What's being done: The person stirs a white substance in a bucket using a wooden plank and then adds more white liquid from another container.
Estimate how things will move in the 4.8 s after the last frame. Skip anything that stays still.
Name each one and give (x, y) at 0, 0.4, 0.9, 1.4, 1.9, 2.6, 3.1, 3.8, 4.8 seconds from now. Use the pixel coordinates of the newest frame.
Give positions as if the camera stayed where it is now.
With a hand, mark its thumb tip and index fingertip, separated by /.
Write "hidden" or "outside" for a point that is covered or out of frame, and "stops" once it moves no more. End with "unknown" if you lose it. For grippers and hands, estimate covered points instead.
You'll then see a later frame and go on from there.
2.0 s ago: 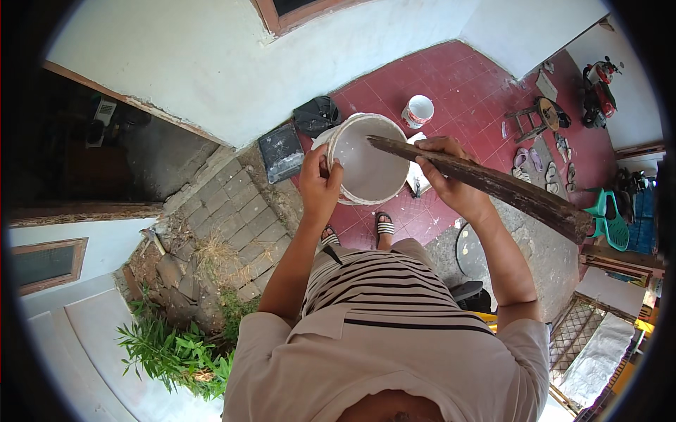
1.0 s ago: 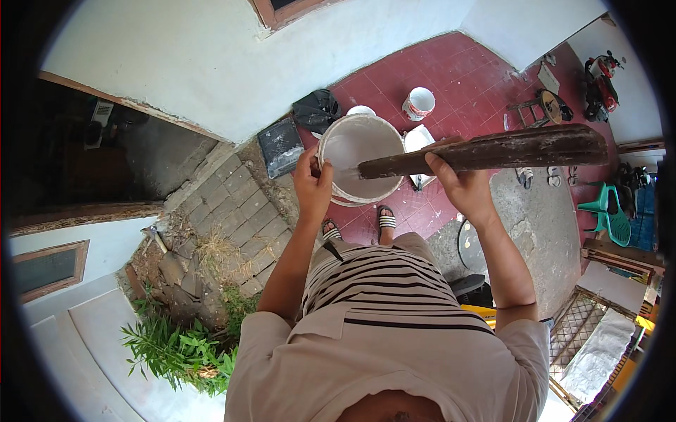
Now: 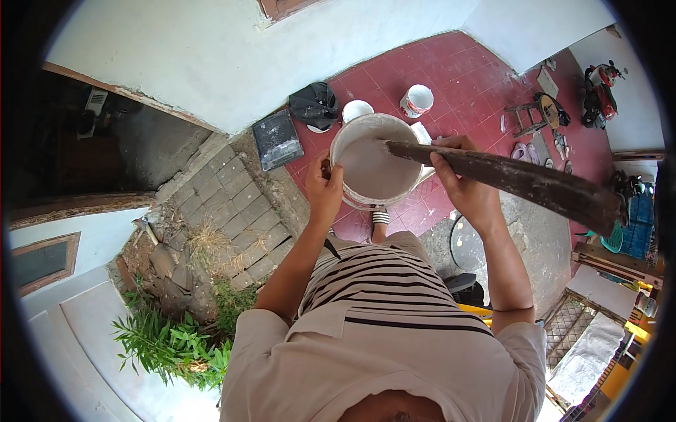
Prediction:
white mixing bucket: (375, 161) (371, 156) (367, 156) (363, 156) (354, 151) (351, 145) (357, 150) (361, 162) (361, 155)
dark wooden plank: (496, 174) (493, 165) (490, 160) (486, 175) (486, 184) (469, 196) (485, 165) (483, 164) (468, 171)
left hand: (339, 161)/(334, 148) (335, 160)/(328, 146) (335, 160)/(326, 145) (333, 158)/(324, 143) (326, 155)/(318, 136) (319, 148)/(313, 128) (320, 153)/(311, 135) (324, 161)/(318, 147) (323, 157)/(319, 143)
right hand: (434, 155)/(438, 144) (441, 162)/(443, 156) (435, 154)/(438, 143) (430, 156)/(435, 146) (437, 167)/(440, 154) (411, 184)/(413, 169) (435, 162)/(435, 153) (425, 168)/(425, 161) (413, 161)/(417, 149)

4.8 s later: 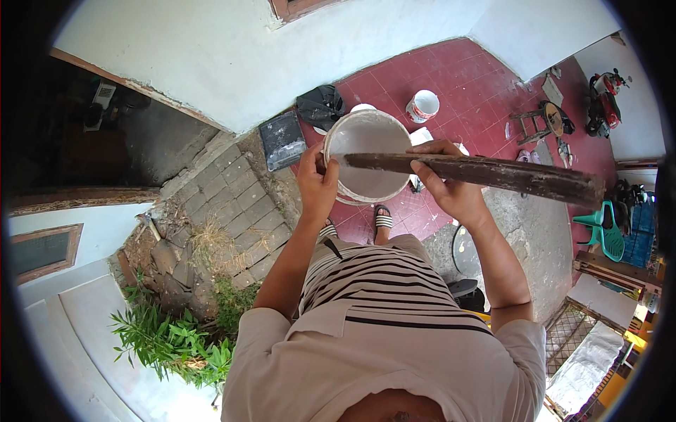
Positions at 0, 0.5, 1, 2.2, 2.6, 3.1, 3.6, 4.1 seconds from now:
white mixing bucket: (367, 155) (367, 155) (372, 158) (380, 156) (392, 157) (388, 151) (376, 143) (366, 153)
dark wooden plank: (471, 171) (486, 175) (489, 166) (531, 177) (547, 185) (554, 194) (539, 182) (491, 168)
left hand: (330, 155)/(326, 142) (334, 154)/(327, 138) (343, 155)/(337, 138) (345, 154)/(340, 139) (352, 156)/(346, 142) (342, 153)/(337, 138) (334, 149)/(323, 133) (331, 159)/(318, 144)
right hand: (418, 159)/(422, 148) (434, 163)/(435, 150) (436, 149)/(438, 139) (515, 166)/(517, 155) (545, 179)/(555, 164) (563, 189)/(571, 171) (512, 161)/(519, 148) (425, 165)/(432, 157)

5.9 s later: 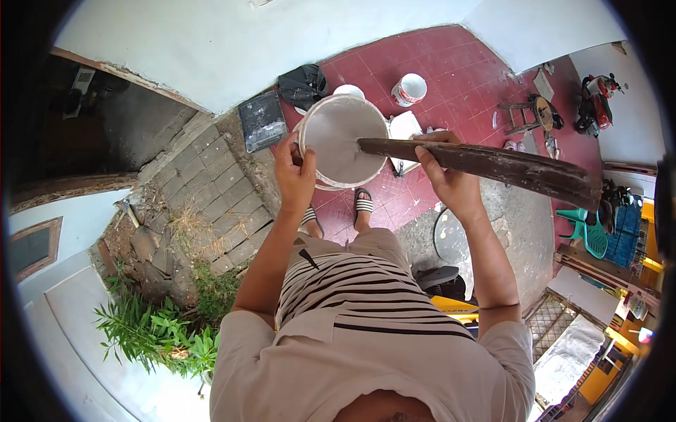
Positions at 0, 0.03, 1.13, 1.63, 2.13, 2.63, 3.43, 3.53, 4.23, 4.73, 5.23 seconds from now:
white mixing bucket: (343, 141) (344, 143) (357, 160) (342, 159) (352, 153) (359, 148) stops
dark wooden plank: (475, 160) (475, 161) (432, 169) (400, 167) (401, 139) (396, 131) (400, 136) (400, 137) (397, 133) (394, 134) (386, 127)
white paint bucket with blue print: (349, 92) (349, 92) (349, 92) (349, 92) (349, 92) (349, 92) (356, 111) (357, 111) (352, 121) (349, 125) (345, 127)
left hand: (310, 145)/(301, 131) (310, 147)/(301, 133) (334, 164)/(329, 154) (326, 161)/(322, 152) (335, 148)/(335, 141) (346, 141)/(346, 136) (338, 101)/(335, 99) (338, 99)/(335, 97) (325, 109)/(325, 102) (324, 113)/(326, 105) (332, 113)/(335, 106)
right hand: (415, 150)/(416, 138) (416, 149)/(417, 137) (401, 159)/(403, 155) (374, 160)/(377, 159) (380, 140)/(381, 141) (379, 135)/(379, 135) (379, 142)/(381, 142) (379, 141)/(381, 141) (379, 140)/(380, 140) (378, 141)/(380, 141) (376, 133)/(379, 132)

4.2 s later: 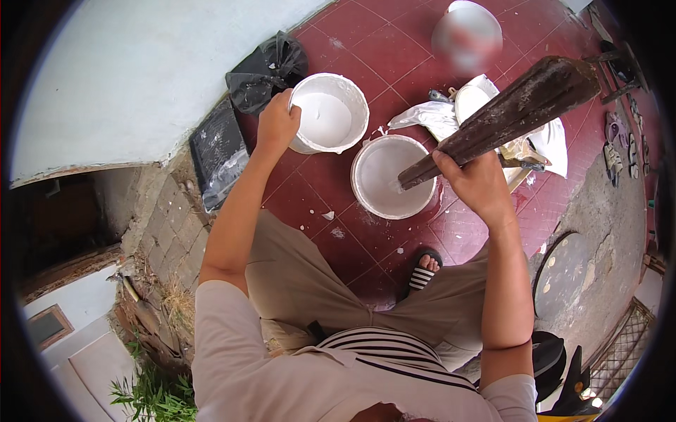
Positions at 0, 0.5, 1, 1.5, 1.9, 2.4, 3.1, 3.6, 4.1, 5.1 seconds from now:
dark wooden plank: (491, 124) (482, 128) (454, 112) (448, 122) (459, 126) (455, 119) (447, 120) (447, 121) (446, 124) (446, 127)
white paint bucket with blue print: (326, 113) (312, 128) (321, 142) (343, 152) (352, 155) (369, 159) (374, 164) (374, 168) (374, 169) (374, 164)
left hand: (294, 102)/(293, 86) (276, 112)/(276, 91) (281, 107)/(284, 83) (305, 106)/(314, 83) (323, 111)/(334, 87) (345, 122)/(356, 94) (360, 130)/(372, 104) (359, 135)/(373, 112) (360, 137)/(374, 115) (352, 127)/(363, 103)
right hand: (441, 154)/(445, 151) (440, 157)/(444, 155) (431, 132)/(436, 128) (429, 134)/(433, 130) (438, 135)/(441, 132) (436, 130)/(439, 126) (432, 131)/(437, 118) (432, 133)/(436, 121) (432, 134)/(436, 120) (437, 137)/(439, 131)

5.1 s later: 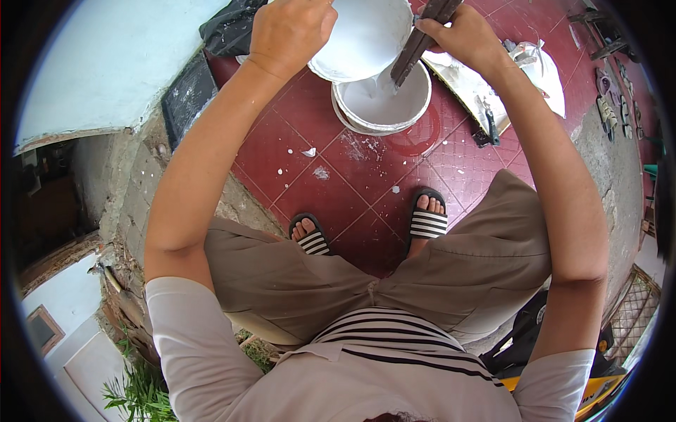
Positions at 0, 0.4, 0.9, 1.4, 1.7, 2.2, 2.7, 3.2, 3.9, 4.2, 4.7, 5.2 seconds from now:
dark wooden plank: (435, 16) (439, 15) (475, 2) (478, 5) (479, 12) (486, 27) (477, 58) (483, 31) stops
white paint bucket with blue print: (357, 34) (349, 30) (340, 24) (327, 15) (327, 13) (330, 11) (327, 12) (325, 13) (332, 6) outside (362, 4) outside
left hand: (329, 3)/outside outside outside outside outside (301, 12)/(289, 12) (309, 32)/(309, 46) (306, 21)/(301, 25) (321, 28)/(323, 20) (318, 17)/(316, 2) (329, 43)/(312, 17) (324, 36)/(295, 8)
right hand: (426, 24)/(428, 23) (427, 24)/(430, 23) (447, 6)/(449, 2) (448, 9)/(448, 5) (440, 22)/(443, 18) (439, 41)/(437, 36) (408, 53)/(413, 47) (426, 41)/(430, 41) (436, 50)/(439, 52) stops

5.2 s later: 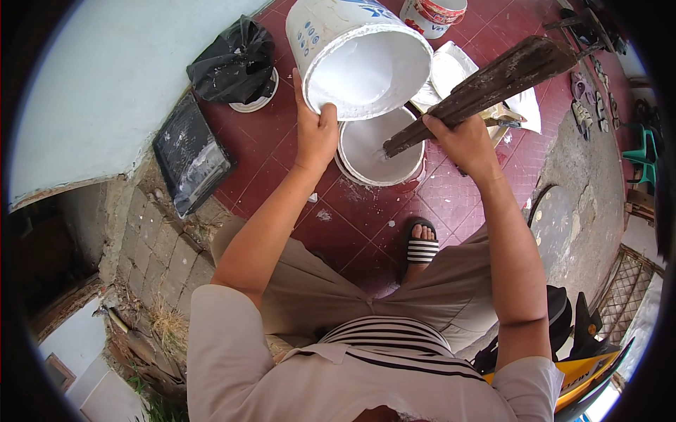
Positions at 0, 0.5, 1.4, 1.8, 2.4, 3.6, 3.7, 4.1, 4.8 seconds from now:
dark wooden plank: (475, 96) (477, 93) (480, 95) (480, 95) (481, 99) (487, 116) (484, 114) (481, 118) (475, 86)
white paint bucket with blue print: (359, 58) (367, 61) (376, 69) (375, 69) hidden (371, 74) (370, 73) (364, 65) (332, 47)
left hand: (328, 101)/(296, 68) (330, 106)/(296, 66) (338, 113)/(305, 71) (337, 114)/(305, 72) unknown
right hand: (428, 116)/(435, 114) (430, 115)/(435, 110) (433, 115)/(439, 109) (432, 115)/(437, 110) (436, 113)/(440, 110) (422, 125)/(428, 123) (417, 127)/(422, 125) (423, 129)/(427, 126) (437, 100)/(441, 106)

